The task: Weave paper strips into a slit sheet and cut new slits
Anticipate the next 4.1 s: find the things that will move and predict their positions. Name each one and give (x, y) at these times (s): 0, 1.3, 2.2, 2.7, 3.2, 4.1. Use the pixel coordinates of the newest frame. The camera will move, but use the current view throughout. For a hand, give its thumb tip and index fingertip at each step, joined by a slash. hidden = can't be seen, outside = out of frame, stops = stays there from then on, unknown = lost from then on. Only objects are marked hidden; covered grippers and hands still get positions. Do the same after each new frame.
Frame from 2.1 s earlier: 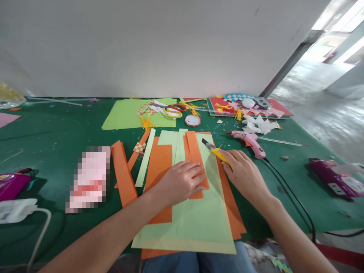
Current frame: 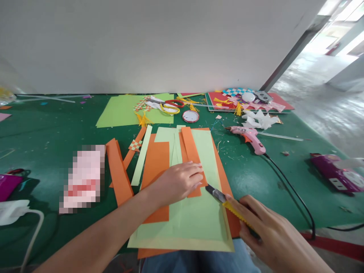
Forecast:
yellow utility knife: (229, 205) (219, 176) (224, 192) (221, 180) (218, 173) (217, 176)
folded orange paper strip: (193, 154) (192, 154) (197, 165) (197, 166) (196, 168) (197, 181)
left hand: (201, 183)/(203, 179) (200, 182)/(202, 177) (204, 187)/(203, 164) (204, 187)/(203, 163) (205, 188)/(203, 165) (204, 189)/(199, 163)
right hand: (244, 220)/(225, 199) (229, 184)/(215, 170) (235, 203)/(221, 185) (230, 189)/(218, 174) (225, 180)/(215, 167) (226, 185)/(215, 170)

